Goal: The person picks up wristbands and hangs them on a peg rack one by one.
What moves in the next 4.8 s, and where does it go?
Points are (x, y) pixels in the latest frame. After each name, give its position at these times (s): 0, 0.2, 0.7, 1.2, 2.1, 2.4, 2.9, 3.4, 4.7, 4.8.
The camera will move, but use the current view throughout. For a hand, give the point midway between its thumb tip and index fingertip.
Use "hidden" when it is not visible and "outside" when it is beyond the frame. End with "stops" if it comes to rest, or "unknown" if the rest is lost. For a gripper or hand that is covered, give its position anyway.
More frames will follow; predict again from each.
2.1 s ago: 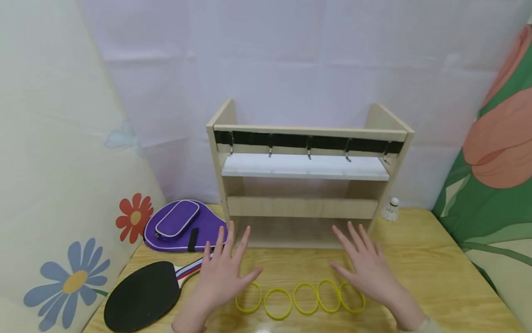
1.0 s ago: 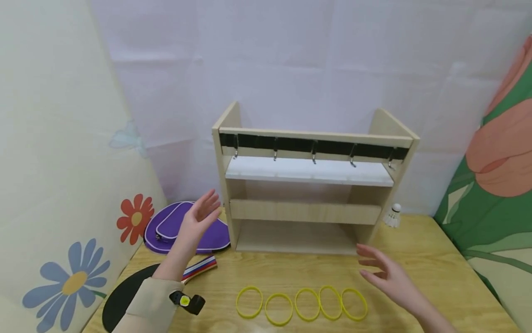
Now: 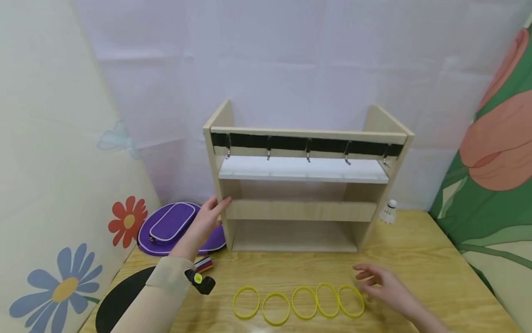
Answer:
yellow wristband: (351, 301) (351, 301) (351, 301) (352, 302) (350, 284) (345, 269) (320, 247) (291, 221) (231, 168) (231, 168)
right hand: (337, 275) (335, 280) (337, 285) (335, 290) (339, 273) (336, 259) (313, 237) (288, 214) (231, 173) (230, 173)

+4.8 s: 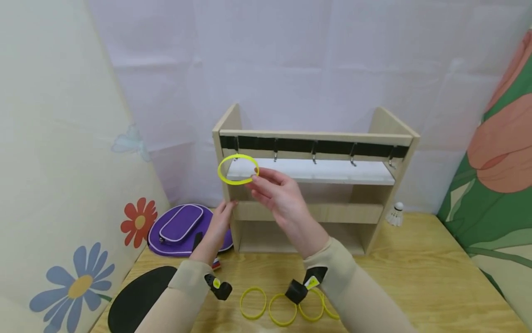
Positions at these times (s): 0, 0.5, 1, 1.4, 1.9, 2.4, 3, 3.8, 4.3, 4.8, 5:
right hand: (238, 174) (237, 174) (235, 177) (234, 180) (242, 186) (269, 203) (294, 221) (315, 261) (321, 274) (322, 283) (321, 285)

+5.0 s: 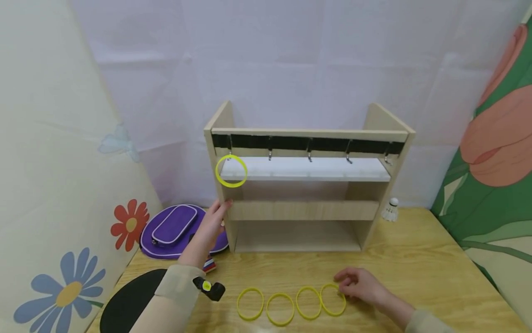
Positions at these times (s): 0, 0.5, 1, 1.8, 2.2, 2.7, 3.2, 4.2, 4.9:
yellow wristband: (333, 299) (334, 300) (334, 297) (331, 278) (331, 269) (325, 255) (320, 239) (299, 201) (276, 176)
right hand: (318, 283) (319, 285) (320, 280) (321, 269) (321, 260) (317, 247) (313, 233) (295, 198) (276, 178)

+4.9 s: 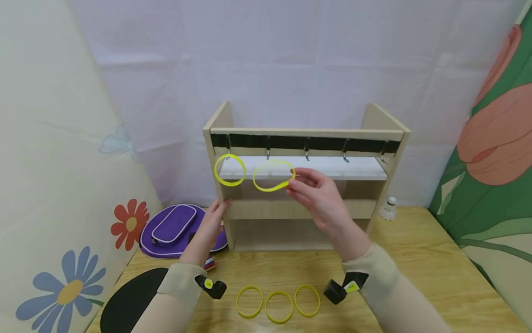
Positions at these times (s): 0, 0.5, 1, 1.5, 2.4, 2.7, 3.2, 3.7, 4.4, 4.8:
yellow wristband: (274, 175) (270, 163) (272, 169) stops
right hand: (274, 177) (267, 171) (268, 173) (268, 173) (265, 176) (267, 184) (275, 210) (286, 241) (296, 276) (296, 283)

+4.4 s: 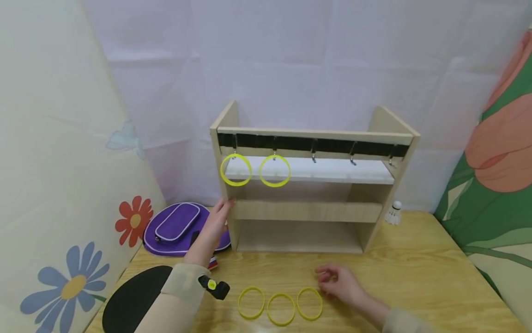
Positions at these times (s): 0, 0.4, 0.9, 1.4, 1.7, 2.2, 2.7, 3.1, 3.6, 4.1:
yellow wristband: (309, 303) (309, 303) (311, 303) (311, 301) (314, 296) (318, 277) (323, 264) (324, 253) (328, 227) (329, 207)
right hand: (299, 278) (298, 285) (298, 289) (300, 286) (304, 279) (309, 267) (315, 253) (316, 242) (322, 220) (323, 201)

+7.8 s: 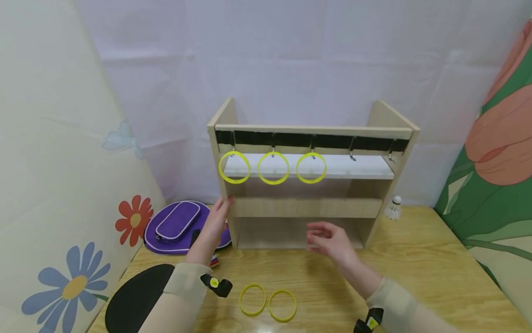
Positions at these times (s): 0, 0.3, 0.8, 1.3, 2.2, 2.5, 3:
right hand: (291, 230) (285, 249) (279, 273) (276, 282) (273, 290) (274, 290) (280, 285)

